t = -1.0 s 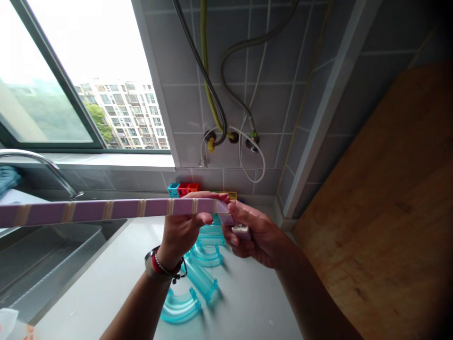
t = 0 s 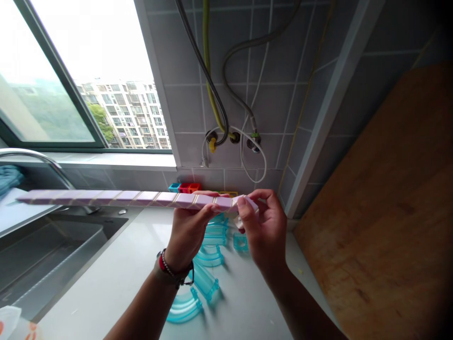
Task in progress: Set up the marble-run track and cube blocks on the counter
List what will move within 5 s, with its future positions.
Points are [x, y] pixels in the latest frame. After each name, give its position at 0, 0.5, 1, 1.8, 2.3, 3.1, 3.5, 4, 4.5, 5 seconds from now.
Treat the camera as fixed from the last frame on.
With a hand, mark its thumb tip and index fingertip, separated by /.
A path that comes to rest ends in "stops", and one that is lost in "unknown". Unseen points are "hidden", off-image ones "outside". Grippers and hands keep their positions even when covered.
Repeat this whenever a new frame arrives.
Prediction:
purple snake twist puzzle: [142, 198] [129, 210] [171, 195] [147, 202] [139, 201] [151, 194] [135, 196] [138, 199] [135, 197] [102, 192]
left hand: [218, 203]/[216, 195] [222, 204]/[214, 193] [205, 195]/[210, 196] [213, 201]/[206, 197] [210, 202]/[204, 197] [211, 205]/[204, 201] [211, 205]/[198, 201] [203, 193]/[196, 197] [212, 199]/[210, 188] [224, 203]/[225, 197]
right hand: [239, 200]/[247, 202] [235, 201]/[240, 201] [234, 212]/[233, 202] [228, 207]/[228, 199] [232, 218]/[234, 186] [241, 217]/[233, 206] [236, 212]/[235, 210] [225, 211]/[227, 210] [226, 204]/[226, 213] [223, 204]/[225, 216]

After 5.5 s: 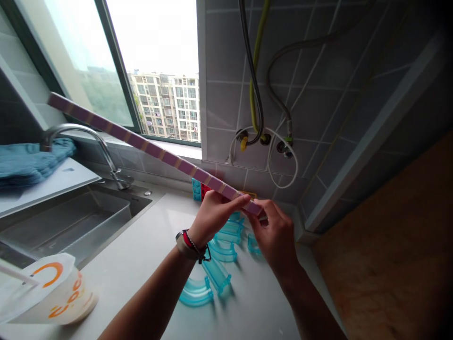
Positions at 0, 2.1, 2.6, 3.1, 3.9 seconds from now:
purple snake twist puzzle: [163, 155] [291, 288] [300, 313] stops
right hand: [247, 210]/[250, 206] outside/[312, 328] outside outside outside

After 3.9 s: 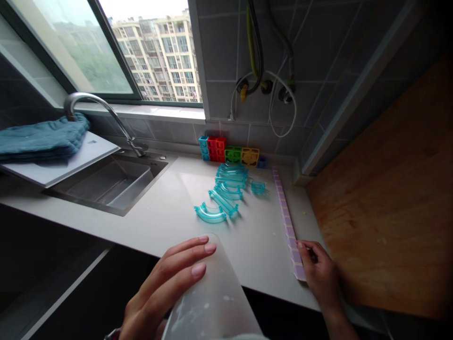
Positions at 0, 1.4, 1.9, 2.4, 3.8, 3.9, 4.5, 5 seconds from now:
CoCo drink cup with straw: [211, 300] [123, 209] [122, 207] stops
curved teal track piece: [210, 218] [210, 218] [210, 218] [210, 218] [209, 221] [209, 222] [202, 224] [193, 197]
curved teal track piece: [210, 212] [210, 212] [210, 212] [210, 212] [215, 217] [215, 218] [252, 202] [250, 204]
left hand: [192, 304]/[202, 268] [146, 213]/[131, 199] unknown
right hand: [301, 246]/[298, 247] [299, 246]/[297, 248] [299, 245]/[296, 248] [299, 244]/[295, 246] [219, 227]/[214, 214] [218, 229]/[214, 216] [250, 206]/[253, 206] [246, 204]/[246, 201]

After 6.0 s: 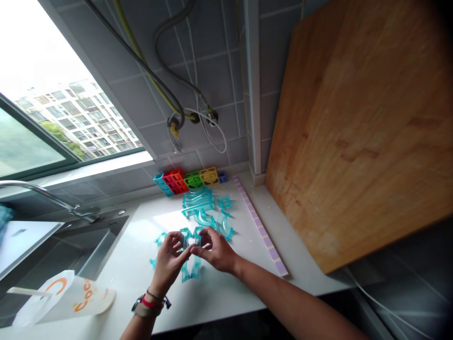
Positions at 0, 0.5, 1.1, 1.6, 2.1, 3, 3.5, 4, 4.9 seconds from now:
purple snake twist puzzle: [258, 225] [258, 225] [258, 225] [258, 225] [258, 225] [252, 212] [214, 248] outside [204, 196]
straight teal track piece: [185, 256] [187, 241] [187, 237] [179, 252] stops
straight teal track piece: [197, 257] [204, 245] [206, 245] [210, 248] stops
left hand: [191, 244]/[183, 241] [194, 238]/[187, 230] [198, 254]/[204, 241] [205, 275]/[203, 268] [201, 283]/[198, 289] [184, 282]/[182, 296] [108, 298]/[154, 270] outside/[119, 299] [195, 173]/[216, 216]
right hand: [190, 252]/[196, 237] [202, 252]/[201, 228] [203, 246]/[198, 244] [203, 265]/[195, 266] [205, 304]/[190, 285] [260, 236]/[267, 233] unknown

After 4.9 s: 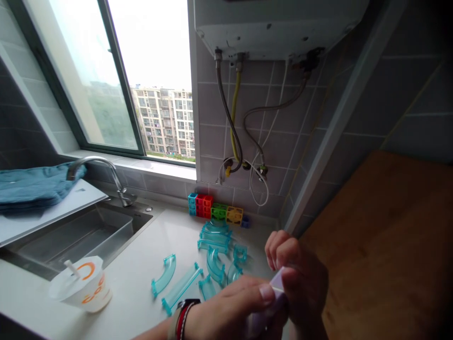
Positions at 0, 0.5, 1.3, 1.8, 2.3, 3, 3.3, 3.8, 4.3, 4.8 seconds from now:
purple snake twist puzzle: [269, 302] [264, 252] [251, 239] [252, 249] [254, 251] [243, 245] [248, 239] [237, 267] [251, 266] [251, 264]
left hand: [273, 282]/[271, 327] [262, 238]/[265, 268] [254, 241]/[256, 257] [261, 252]/[259, 270] [260, 255]/[259, 267] [255, 250]/[250, 256] [256, 241]/[252, 253] [251, 233]/[256, 252] [256, 247]/[264, 287] [256, 247]/[261, 279]
right hand: [288, 273]/[284, 278] [261, 232]/[272, 255] [257, 222]/[256, 241] [258, 243]/[250, 251] [264, 238]/[250, 256] [253, 220]/[250, 229] [253, 222]/[258, 242] [253, 223]/[259, 243] [260, 235]/[250, 253] [255, 226]/[250, 251]

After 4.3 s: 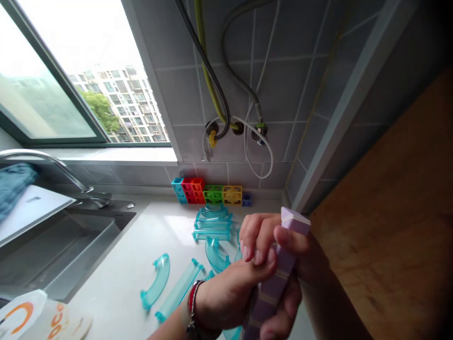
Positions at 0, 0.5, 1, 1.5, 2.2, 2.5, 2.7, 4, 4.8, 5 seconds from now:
purple snake twist puzzle: [268, 293] [267, 288] [275, 258] [270, 273] [255, 304] [247, 321] [270, 253] [232, 300] [217, 277] [215, 277]
left hand: [271, 250]/[292, 314] [271, 250]/[288, 306] [288, 264]/[297, 302] [301, 278]/[286, 295] [274, 258]/[295, 287] [290, 271]/[296, 299] [286, 255]/[282, 257] [262, 234]/[259, 234] [218, 204]/[233, 220] [217, 205]/[231, 221]
right hand: [279, 233]/[262, 272] [264, 215]/[261, 259] [254, 220]/[257, 250] [261, 225]/[256, 243] [281, 232]/[281, 265] [269, 232]/[281, 262] [261, 211]/[265, 233] [293, 214]/[257, 205] [254, 207]/[253, 204] [253, 209]/[249, 207]

